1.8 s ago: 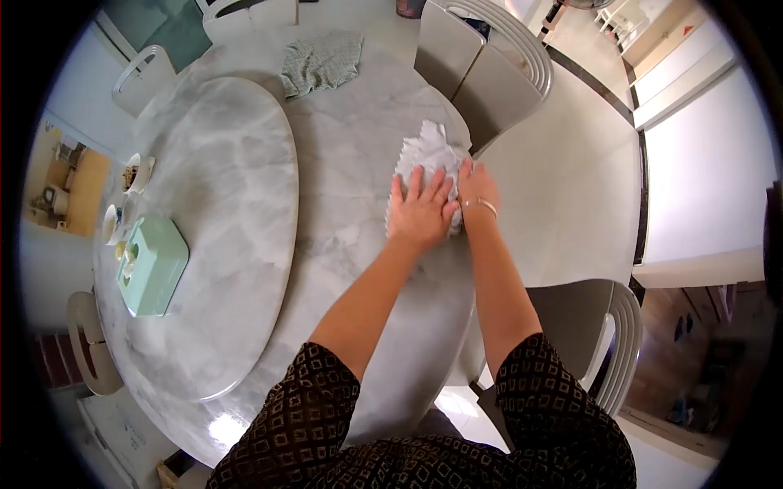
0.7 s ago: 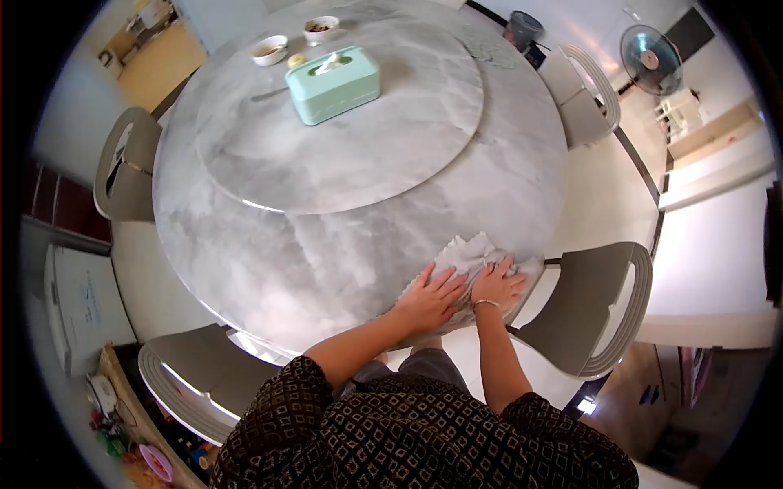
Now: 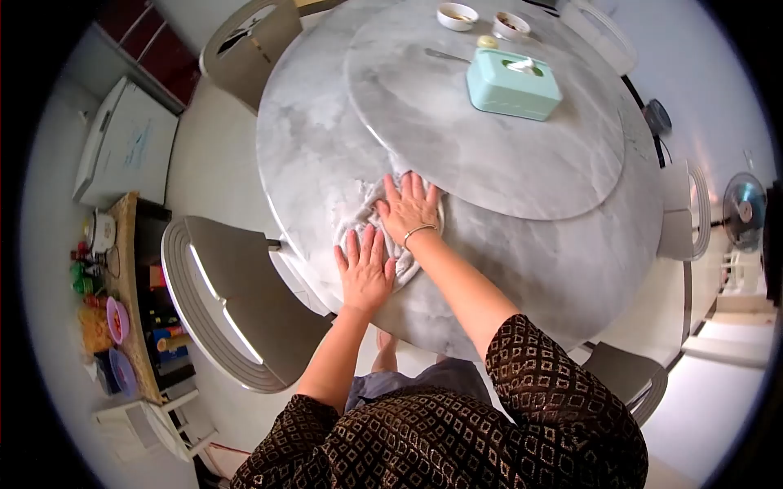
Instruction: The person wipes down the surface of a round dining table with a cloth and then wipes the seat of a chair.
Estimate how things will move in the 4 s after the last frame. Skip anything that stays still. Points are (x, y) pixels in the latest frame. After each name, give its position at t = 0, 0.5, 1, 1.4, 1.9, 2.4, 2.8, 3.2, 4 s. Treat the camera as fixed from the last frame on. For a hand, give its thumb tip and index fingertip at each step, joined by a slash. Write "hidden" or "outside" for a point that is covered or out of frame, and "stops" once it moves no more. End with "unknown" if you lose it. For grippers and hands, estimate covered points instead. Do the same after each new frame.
white cloth: (385, 229) (449, 296) (461, 275) (445, 259) (365, 219) (400, 275) (481, 306) (484, 304) (390, 257)
left hand: (390, 260)/(377, 231) (432, 350)/(429, 317) (432, 305)/(444, 274) (432, 299)/(425, 267) (363, 252)/(356, 226) (397, 309)/(394, 281) (466, 342)/(472, 314) (467, 333)/(475, 307) (378, 285)/(386, 257)
right hand: (382, 201)/(393, 176) (440, 304)/(435, 281) (490, 269)/(506, 246) (450, 256)/(480, 235) (370, 224)/(374, 199) (402, 292)/(408, 268) (476, 327)/(489, 308) (477, 318)/(490, 300) (389, 272)/(410, 252)

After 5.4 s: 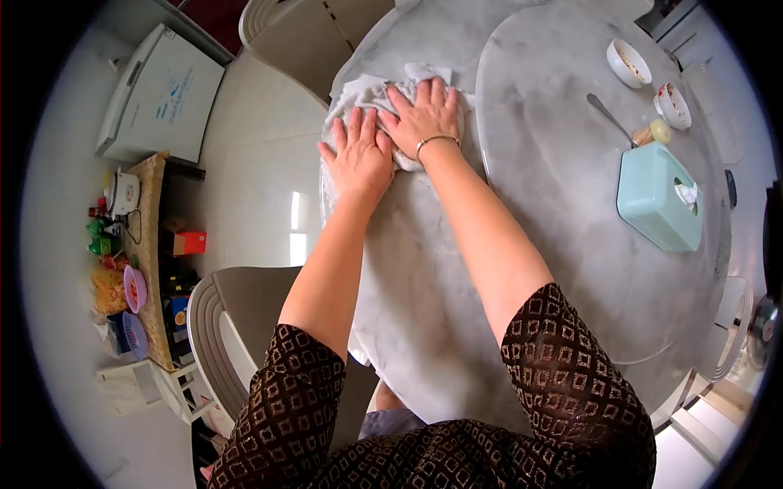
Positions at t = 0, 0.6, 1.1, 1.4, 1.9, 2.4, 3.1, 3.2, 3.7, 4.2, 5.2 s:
white cloth: (391, 112) (396, 179) (458, 354) (512, 413) (622, 405) (687, 361) (667, 385) (653, 399) (585, 436) (636, 395) (607, 392)
left hand: (381, 135)/(371, 113) (382, 202)/(370, 173) (440, 376)/(442, 347) (476, 431)/(487, 412) (603, 417)/(620, 399) (683, 365)/(692, 350) (658, 396)/(669, 382) (639, 413)/(652, 398) (555, 456)/(577, 441) (622, 410)/(638, 391) (595, 415)/(610, 394)
right hand: (386, 110)/(395, 86) (389, 182)/(390, 155) (452, 367)/(463, 345) (493, 429)/(509, 413) (618, 412)/(635, 401) (689, 362)/(697, 355) (665, 393)/(676, 384) (647, 407)/(661, 399) (570, 448)/(590, 436) (636, 400)/(648, 386) (606, 393)/(624, 372)

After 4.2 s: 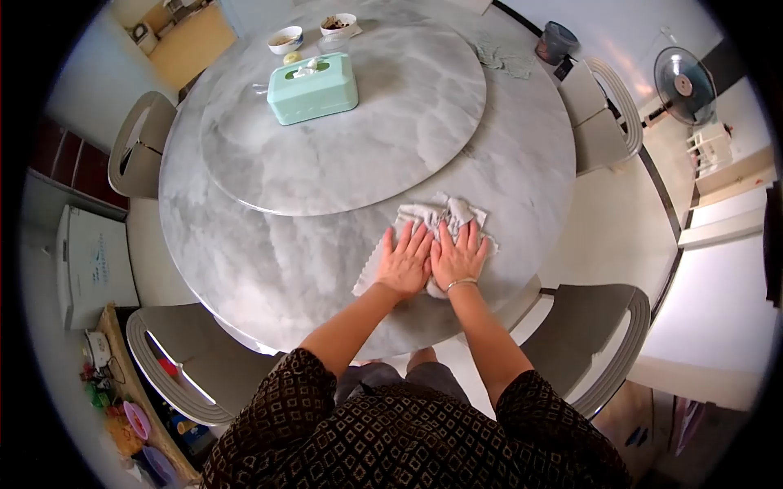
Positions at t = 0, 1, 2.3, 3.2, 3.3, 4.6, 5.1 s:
white cloth: (431, 238) (359, 253) (452, 263) (403, 251) (383, 272) (472, 221) (492, 154)
left hand: (427, 261)/(429, 233) (359, 277)/(353, 251) (446, 280)/(450, 254) (399, 273)/(396, 248) (380, 295)/(376, 270) (463, 236)/(468, 211) unknown
right hand: (436, 242)/(443, 222) (367, 255)/(371, 228) (460, 265)/(482, 247) (410, 239)/(414, 220) (390, 261)/(395, 242) unknown

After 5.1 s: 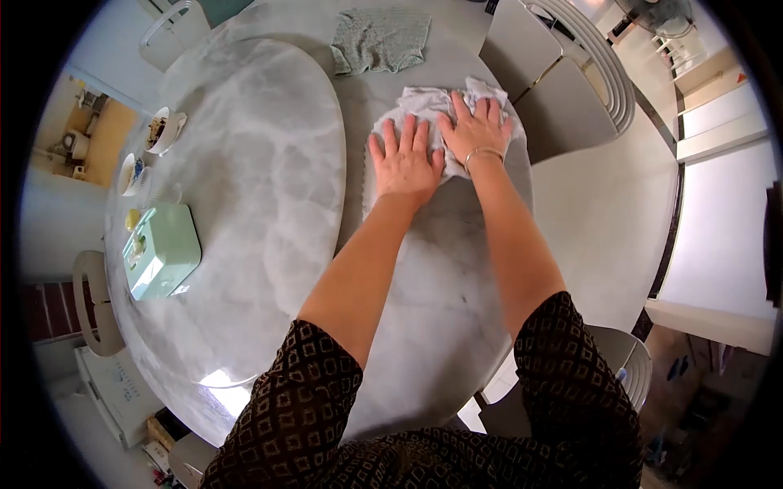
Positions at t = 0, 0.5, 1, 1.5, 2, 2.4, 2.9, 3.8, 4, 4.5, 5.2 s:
white cloth: (440, 132) (419, 126) (407, 246) (334, 396) (345, 434) (422, 373) (475, 240) (328, 412) (301, 432) (286, 447) (217, 420)
right hand: (443, 119)/(460, 98) (418, 124)/(417, 109) (409, 252)/(415, 224) (336, 407)/(340, 385) (347, 452)/(348, 437) (424, 374)/(456, 352) (474, 232)/(506, 202) (332, 411)/(333, 385) (308, 437)/(305, 415) (301, 454)/(289, 437) (232, 431)/(220, 412)

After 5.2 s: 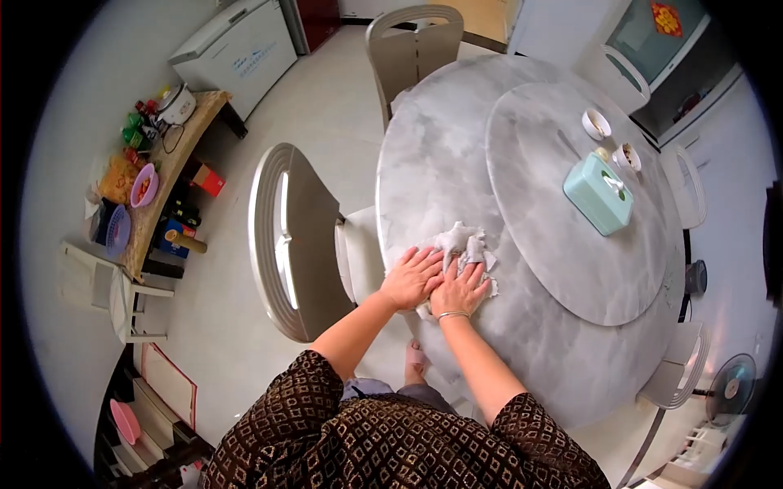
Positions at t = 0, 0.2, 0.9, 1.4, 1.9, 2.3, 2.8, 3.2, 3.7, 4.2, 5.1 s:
white cloth: (453, 260) (448, 250) (452, 232) (461, 209) (437, 228) (422, 219) (422, 208) (426, 172) (433, 145) (438, 119) (488, 99)
left hand: (440, 280)/(443, 261) (439, 262)/(443, 244) (452, 236)/(460, 221) (461, 208)/(465, 201) (424, 249)/(433, 225) (393, 225)/(417, 210) (391, 207)/(416, 204) (387, 175)/(420, 165) (406, 138)/(429, 139) (408, 115)/(438, 112) (464, 97)/(498, 93)
right hand: (441, 278)/(454, 259) (441, 260)/(460, 244) (462, 240)/(482, 231) (468, 213)/(487, 203) (435, 234)/(458, 224) (410, 218)/(442, 219) (414, 214)/(444, 218) (415, 171)/(441, 179) (424, 145)/(446, 154) (432, 115)/(450, 129) (493, 99)/(508, 106)

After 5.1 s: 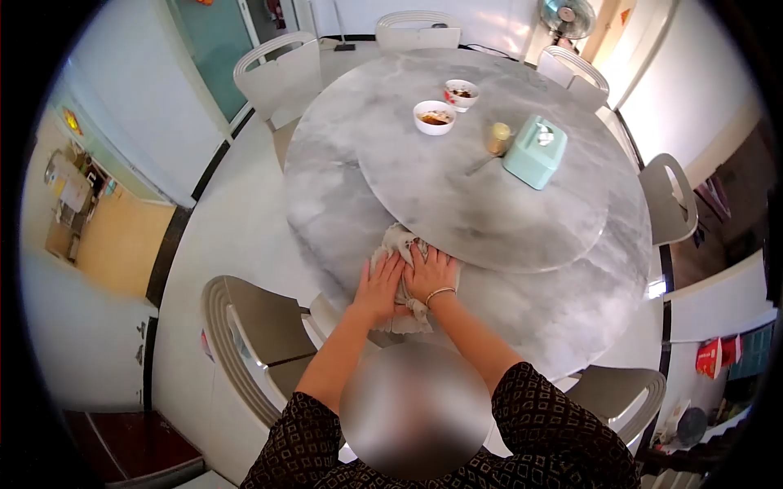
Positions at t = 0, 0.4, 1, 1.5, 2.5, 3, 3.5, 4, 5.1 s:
white cloth: (410, 276) (402, 268) (379, 280) (353, 278) (335, 218) (311, 165) (322, 128) (345, 94) (316, 135)
left hand: (411, 312)/(400, 259) (403, 308)/(393, 254) (356, 328)/(365, 278) (326, 314)/(337, 278) (305, 234)/(321, 211) (292, 175)/(303, 162) (306, 133)/(315, 123) (330, 100)/(334, 89) (299, 145)/(305, 136)
right hand: (408, 268)/(415, 246) (401, 261)/(410, 238) (372, 288)/(393, 267) (346, 287)/(376, 270) (330, 218)/(359, 213) (309, 168)/(333, 167) (322, 128)/(343, 125) (346, 95)/(362, 90) (312, 133)/(324, 130)

